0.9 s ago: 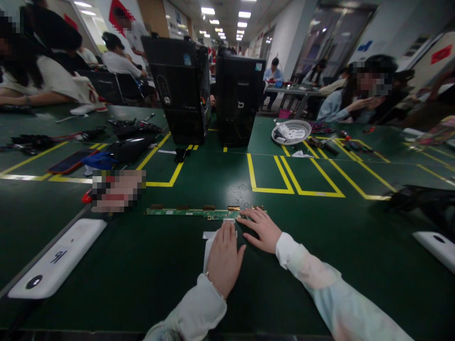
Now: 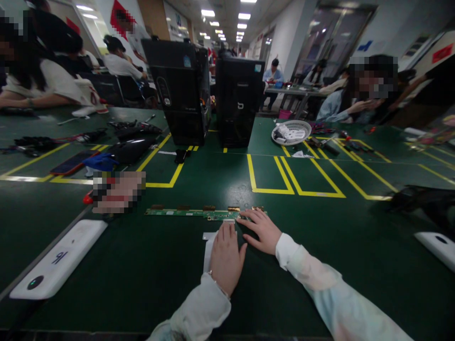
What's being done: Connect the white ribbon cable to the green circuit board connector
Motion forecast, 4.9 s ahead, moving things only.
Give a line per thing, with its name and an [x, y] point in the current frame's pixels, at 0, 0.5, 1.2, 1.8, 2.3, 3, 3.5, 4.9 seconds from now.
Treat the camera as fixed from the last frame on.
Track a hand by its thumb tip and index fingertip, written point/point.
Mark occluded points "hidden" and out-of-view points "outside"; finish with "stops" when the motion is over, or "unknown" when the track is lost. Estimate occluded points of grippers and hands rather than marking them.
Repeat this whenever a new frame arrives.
white ribbon cable: [210, 242] [209, 242] [213, 245] [213, 245] [247, 258] [347, 274] hidden [337, 206]
long green circuit board: [205, 213] [206, 212] [205, 212] [204, 214] [232, 226] [348, 248] hidden [362, 209]
left hand: [241, 241]/[235, 223] [243, 240]/[235, 223] [171, 241]/[169, 227] stops
right hand: [246, 235]/[237, 220] [246, 235]/[237, 221] [245, 235]/[237, 220] [234, 244]/[225, 227] [269, 254]/[258, 239] [379, 294]/[367, 271] unknown

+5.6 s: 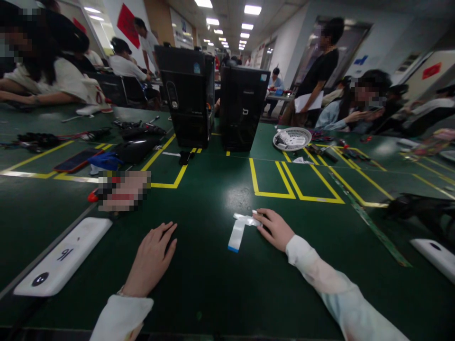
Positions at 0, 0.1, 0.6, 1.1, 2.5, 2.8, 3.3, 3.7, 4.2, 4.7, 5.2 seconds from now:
white ribbon cable: [240, 224] [225, 234] [191, 261] stops
long green circuit board: [363, 214] [363, 214] [363, 214] [363, 214] [358, 215] [350, 224] [349, 237] [335, 233] [280, 218] [216, 211] [213, 209]
right hand: [260, 227]/[253, 217] [246, 233]/[239, 222] [216, 262]/[207, 241] [244, 227]/[243, 208] [346, 217]/[357, 219] [344, 236]/[352, 232] [360, 276]/[384, 272] [374, 261]/[382, 254] [320, 235]/[319, 223] [254, 227]/[256, 214] [249, 229]/[244, 217]

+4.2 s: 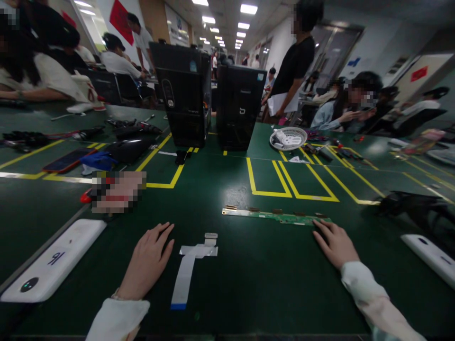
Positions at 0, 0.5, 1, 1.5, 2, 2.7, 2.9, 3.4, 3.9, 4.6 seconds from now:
white ribbon cable: [188, 260] [188, 260] [188, 260] [188, 260] [193, 260] [211, 234] [212, 232] stops
long green circuit board: [277, 217] [214, 211] stops
left hand: [173, 242]/[173, 225] [173, 242]/[172, 226] [172, 242]/[173, 226] [173, 242]/[173, 225] [194, 255]/[203, 240] [238, 249]/[236, 229] stops
right hand: [316, 232]/[315, 221] [251, 226]/[253, 213] [247, 228]/[241, 216] [244, 231]/[239, 217] stops

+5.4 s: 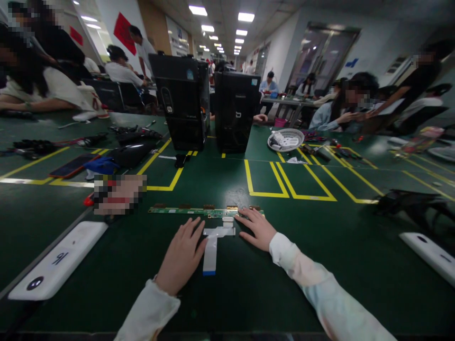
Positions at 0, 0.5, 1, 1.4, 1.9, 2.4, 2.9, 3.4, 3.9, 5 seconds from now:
white ribbon cable: [212, 242] [212, 242] [209, 238] [221, 248] [296, 271] [313, 236] [327, 210] [328, 205] [322, 208] [177, 282]
long green circuit board: [208, 212] [205, 210] [206, 211] [216, 218] [299, 241] [325, 228] [349, 215] [348, 207] stops
left hand: [206, 239]/[205, 222] [173, 247]/[173, 229] stops
right hand: [241, 234]/[235, 217] [242, 232]/[236, 217] [231, 239]/[224, 224] [246, 250]/[237, 232] [326, 289]/[316, 265] unknown

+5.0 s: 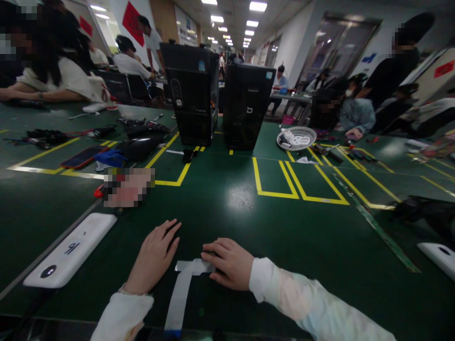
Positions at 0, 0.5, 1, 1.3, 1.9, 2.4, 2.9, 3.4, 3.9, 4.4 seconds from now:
long green circuit board: [368, 216] [368, 216] [368, 215] [367, 220] [353, 235] [341, 233] [276, 213] [213, 218] [206, 216] [207, 216]
right hand: [210, 280]/[201, 257] [253, 224]/[252, 206] [353, 212]/[362, 215] [348, 216]/[357, 218] [373, 273]/[393, 272] [389, 269]/[387, 256] [319, 232]/[313, 221] [263, 230]/[257, 219] [249, 240]/[246, 221] [246, 230]/[239, 220]

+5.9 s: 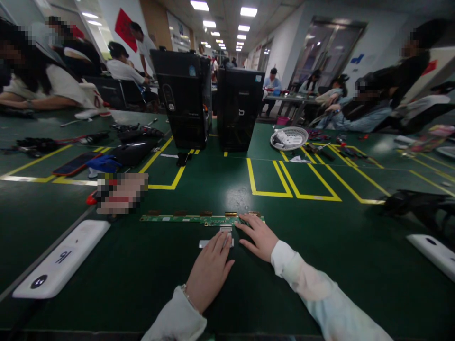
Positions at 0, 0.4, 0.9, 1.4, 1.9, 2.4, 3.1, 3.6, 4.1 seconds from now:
white ribbon cable: [205, 244] [206, 243] [205, 242] [205, 242] [209, 251] [210, 251] [269, 270] [312, 248] [346, 232]
long green circuit board: [203, 220] [203, 220] [204, 220] [204, 220] [203, 219] [204, 220] [269, 234] [325, 238] [380, 241]
left hand: [231, 259]/[233, 238] [231, 257]/[232, 237] [230, 255]/[233, 236] [228, 255]/[231, 235] [158, 258]/[155, 242] [159, 249]/[156, 237] [164, 252]/[166, 239] stops
right hand: [241, 240]/[235, 225] [241, 241]/[234, 225] [241, 242]/[234, 225] [241, 242]/[234, 225] [242, 241]/[234, 224] [234, 252]/[223, 235] [293, 279]/[283, 257] unknown

